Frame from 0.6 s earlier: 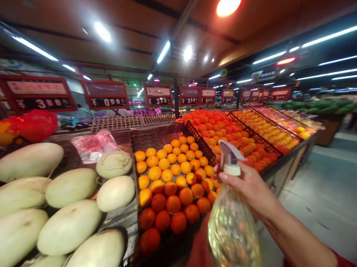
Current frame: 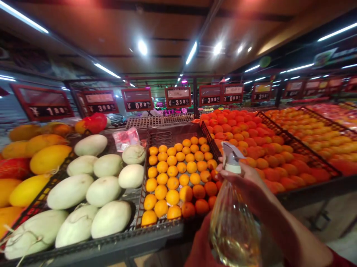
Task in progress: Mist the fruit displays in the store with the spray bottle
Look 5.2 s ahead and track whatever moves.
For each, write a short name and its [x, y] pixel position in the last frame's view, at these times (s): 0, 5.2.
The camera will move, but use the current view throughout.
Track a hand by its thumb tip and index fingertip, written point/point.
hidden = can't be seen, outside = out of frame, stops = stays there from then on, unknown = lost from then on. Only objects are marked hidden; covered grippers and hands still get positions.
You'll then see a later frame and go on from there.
clear yellowish spray bottle: [234, 211] [337, 159]
right hand: [219, 170]/[220, 169] [322, 136]/[318, 139]

